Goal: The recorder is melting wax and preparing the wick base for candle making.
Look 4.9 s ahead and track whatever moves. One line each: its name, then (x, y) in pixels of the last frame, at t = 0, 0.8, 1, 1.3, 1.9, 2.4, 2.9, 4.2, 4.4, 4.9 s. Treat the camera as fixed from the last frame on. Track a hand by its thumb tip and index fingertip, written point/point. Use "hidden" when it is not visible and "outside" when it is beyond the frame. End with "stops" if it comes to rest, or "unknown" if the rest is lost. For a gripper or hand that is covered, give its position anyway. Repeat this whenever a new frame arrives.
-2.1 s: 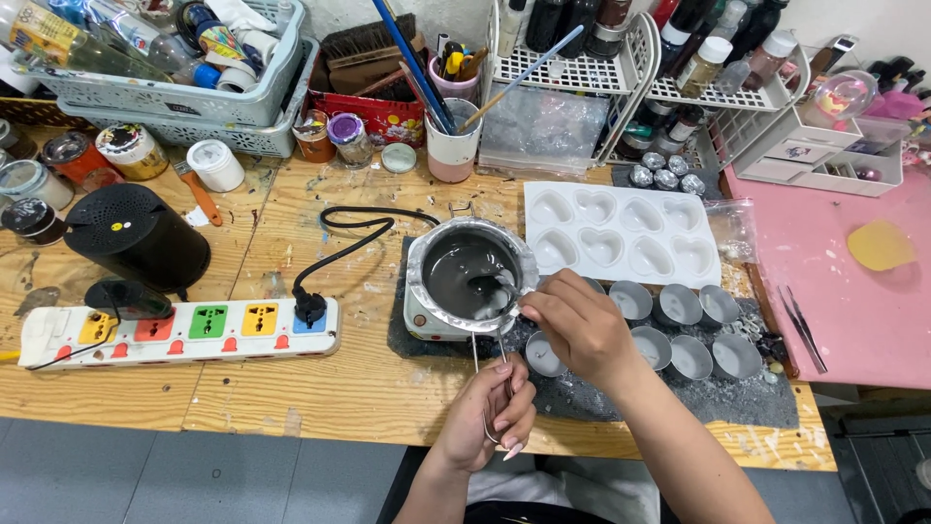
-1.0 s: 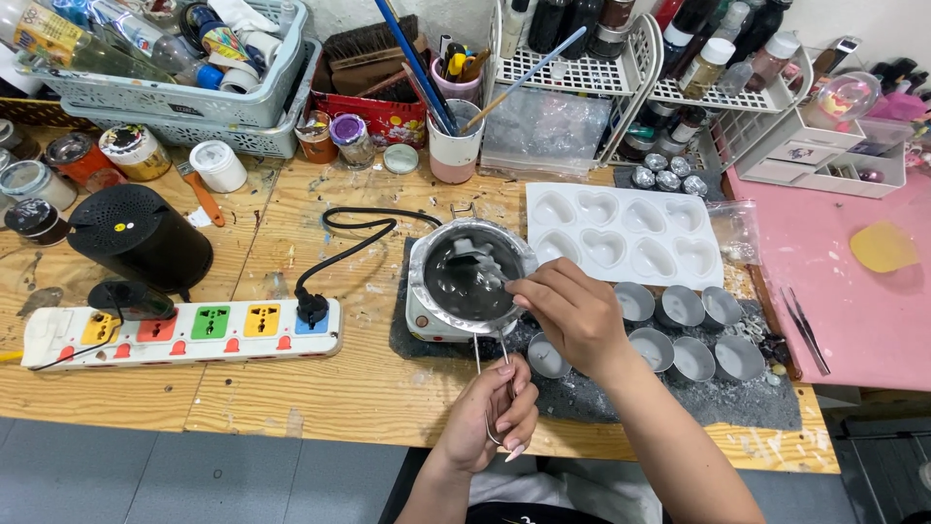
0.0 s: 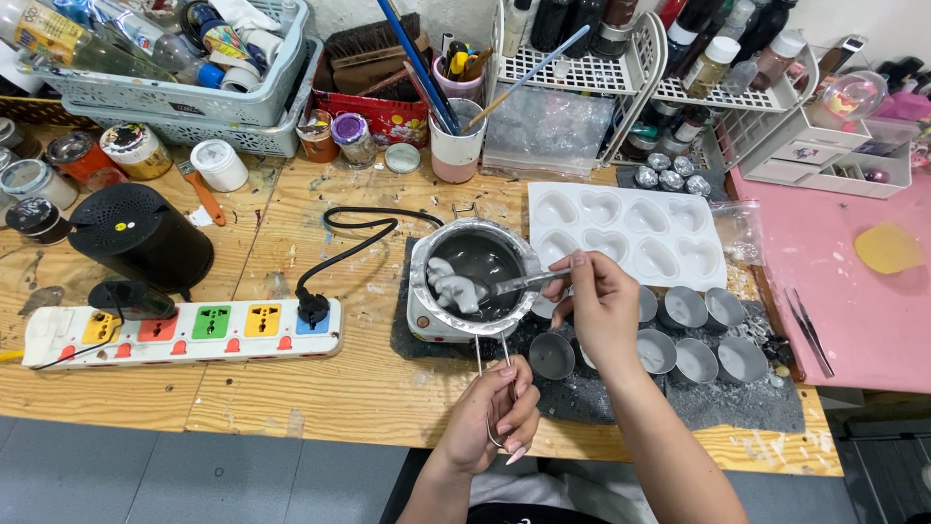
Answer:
metal spoon: (532, 279) (520, 295) (529, 275) (527, 293) (537, 273) (529, 287) (533, 270) (524, 268) (522, 268) (537, 267)
right hand: (578, 256)/(555, 270) (544, 309)/(551, 303) (558, 290)/(558, 288) (564, 272)/(546, 285) (581, 257)/(562, 264) (558, 290)/(555, 290) (571, 261)/(562, 266) (561, 259)/(551, 264) (555, 239)/(538, 255) (601, 249)/(578, 256)

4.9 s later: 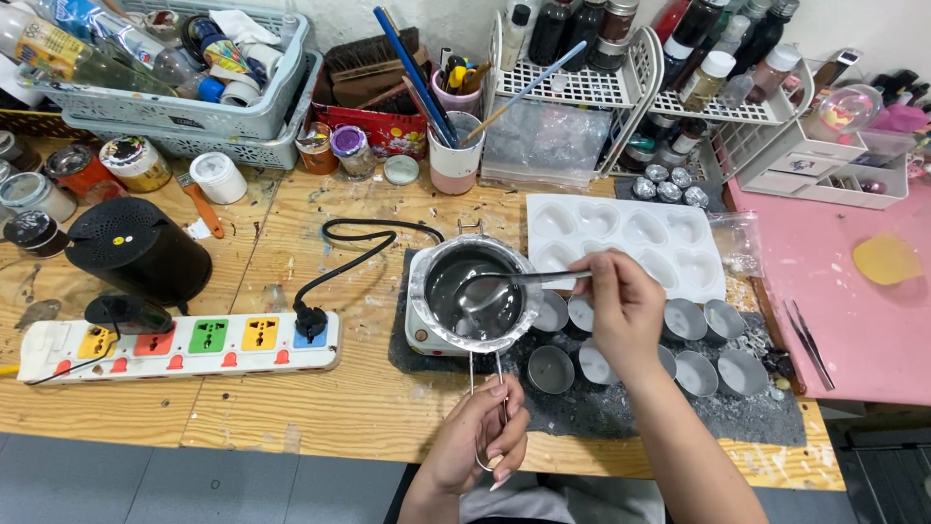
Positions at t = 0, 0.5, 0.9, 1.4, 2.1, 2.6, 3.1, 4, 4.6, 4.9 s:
metal spoon: (535, 278) (526, 291) (524, 301) (526, 309) (535, 300) (524, 312) (520, 321) (520, 320) (527, 304) (530, 293)
left hand: (497, 380)/(509, 410) (497, 380)/(509, 409) (497, 377)/(510, 409) (500, 380)/(510, 410) (500, 380)/(510, 409) (487, 390)/(490, 412) (465, 394)/(473, 423) stops
right hand: (598, 260)/(576, 268) (561, 288)/(556, 291) (566, 277)/(547, 287) (587, 281)/(564, 296) (603, 298)/(586, 303) (570, 299)/(555, 305) (582, 314)/(560, 321) (567, 307)/(551, 314) (574, 298)/(558, 301) (552, 304)/(551, 292)

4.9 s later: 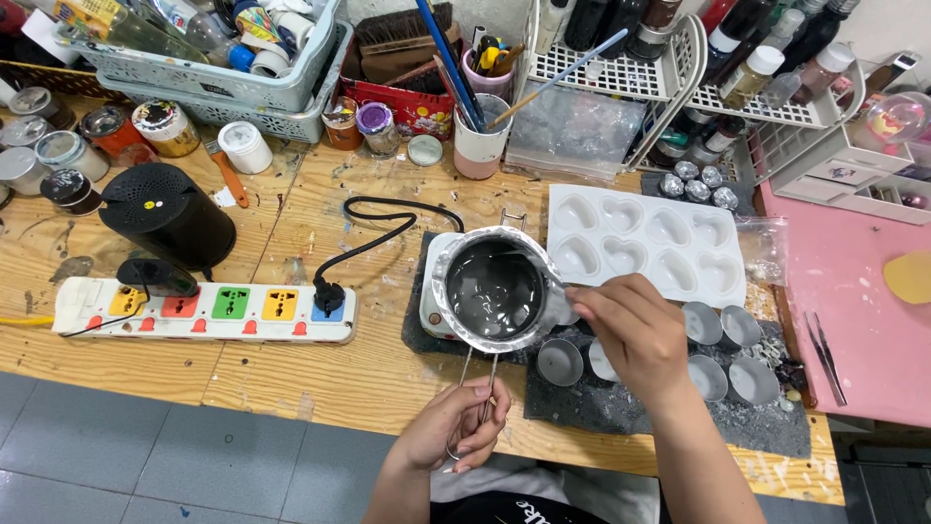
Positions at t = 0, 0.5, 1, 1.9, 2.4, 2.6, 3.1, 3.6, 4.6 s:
metal spoon: (554, 288) (544, 298) (556, 290) (541, 307) (534, 303) (532, 299) (536, 300) (541, 294) (533, 293)
left hand: (485, 386)/(492, 416) (482, 383)/(491, 416) (484, 384)/(493, 415) (487, 385)/(498, 414) (485, 384)/(495, 415) (486, 385)/(497, 416) (490, 378)/(506, 406) (496, 381)/(513, 393) (499, 387)/(517, 387)
right hand: (576, 302)/(576, 290) (591, 276)/(573, 284) (623, 265)/(598, 277) (586, 292)/(572, 298) (601, 286)/(575, 294) (600, 285)/(574, 291) (610, 289)/(582, 294) (617, 285)/(589, 288) (602, 295)/(576, 292)

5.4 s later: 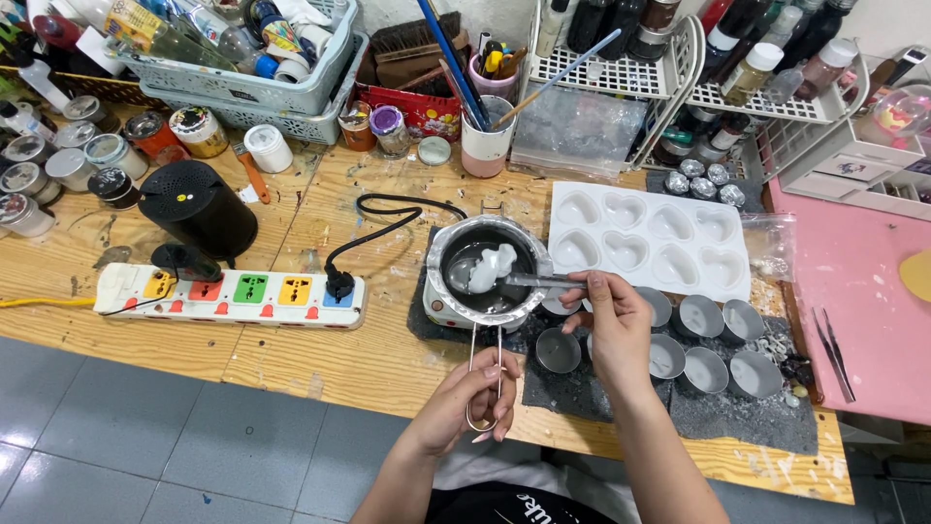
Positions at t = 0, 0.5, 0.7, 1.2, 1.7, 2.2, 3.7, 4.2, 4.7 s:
metal spoon: (537, 281) (536, 256) (546, 258) (536, 294) (533, 295) (519, 311) (540, 303) (541, 297) (551, 296)
left hand: (496, 366)/(511, 375) (489, 365)/(504, 375) (486, 365)/(500, 377) (490, 368)/(497, 382) (491, 370)/(496, 383) (490, 370)/(495, 385) (489, 376)/(496, 388) (492, 369)/(506, 376) (494, 366)/(509, 374)
right hand: (597, 277)/(572, 277) (564, 265)/(564, 259) (580, 268)/(585, 269) (582, 292)/(567, 294) (600, 299)/(581, 301) (563, 347)/(560, 342) (612, 292)/(590, 299) (613, 285)/(591, 292) (631, 286)/(610, 293)

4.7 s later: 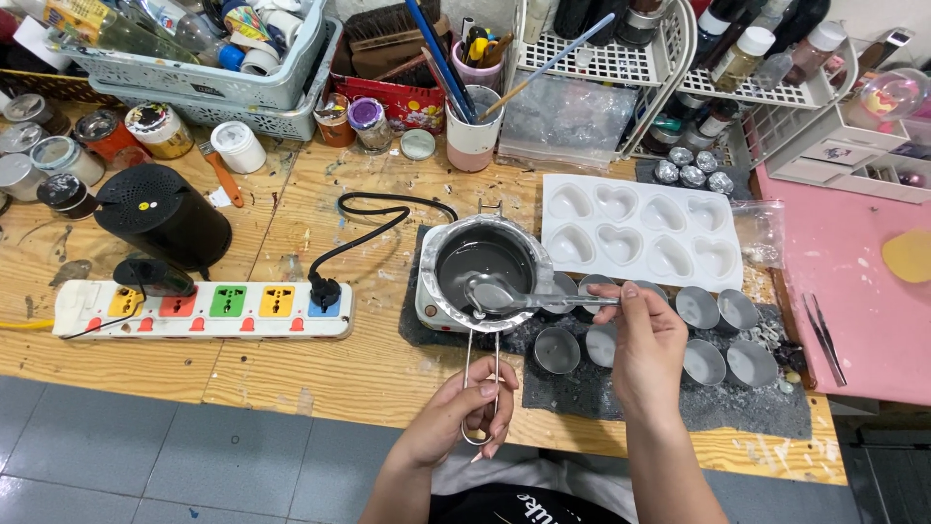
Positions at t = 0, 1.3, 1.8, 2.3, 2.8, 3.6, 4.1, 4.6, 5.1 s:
metal spoon: (548, 301) (862, 363) (621, 291) (525, 292) (531, 290) (508, 291) (519, 272) (529, 261) (529, 284)
left hand: (493, 381)/(510, 387) (493, 381)/(509, 383) (509, 381)/(526, 389) (504, 379)/(521, 391) (504, 380)/(521, 392) (499, 380)/(519, 395) (475, 369)/(483, 398) (483, 373)/(494, 399) (483, 372)/(499, 396)
right hand: (631, 290)/(610, 297) outside/(910, 402) (721, 317)/(699, 314) (534, 301)/(537, 290) (539, 299)/(542, 286) (522, 309)/(521, 293) (555, 262)/(527, 252) (568, 278)/(537, 264) (550, 305)/(550, 287)

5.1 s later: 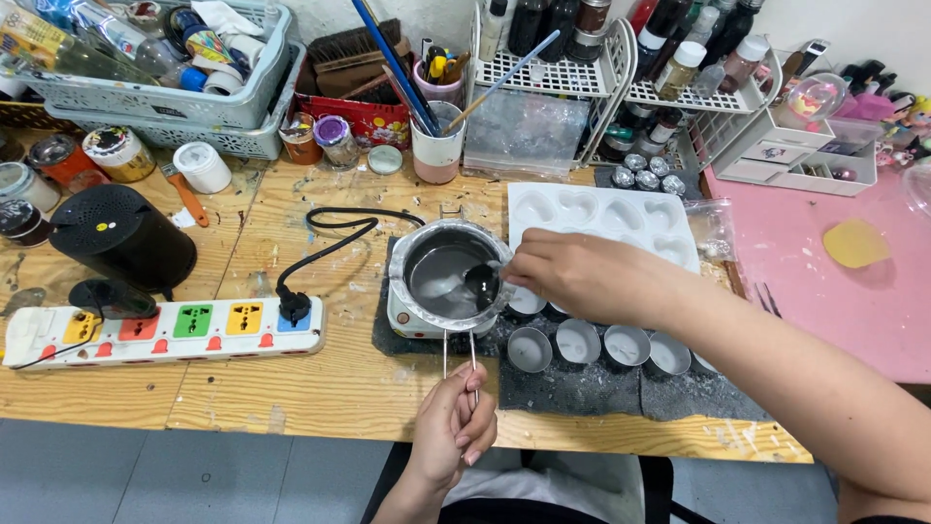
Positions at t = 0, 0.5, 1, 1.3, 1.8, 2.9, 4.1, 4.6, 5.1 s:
metal spoon: (495, 275) (474, 310) (499, 271) (478, 249) (450, 252) (493, 272) (490, 284) (499, 248) (507, 261)
left hand: (457, 366)/(473, 388) (466, 371)/(488, 392) (433, 357)/(475, 385) (422, 352)/(464, 382) (418, 351)/(454, 386) (432, 354)/(473, 388) (437, 355)/(476, 386) stops
right hand: (515, 293)/(514, 277) (481, 320)/(493, 313) (509, 247)/(519, 248) (474, 236)/(487, 235) (448, 226)/(449, 218) (518, 249)/(504, 263) (501, 279)/(508, 279) (527, 253)/(517, 249) (544, 259)/(528, 259)

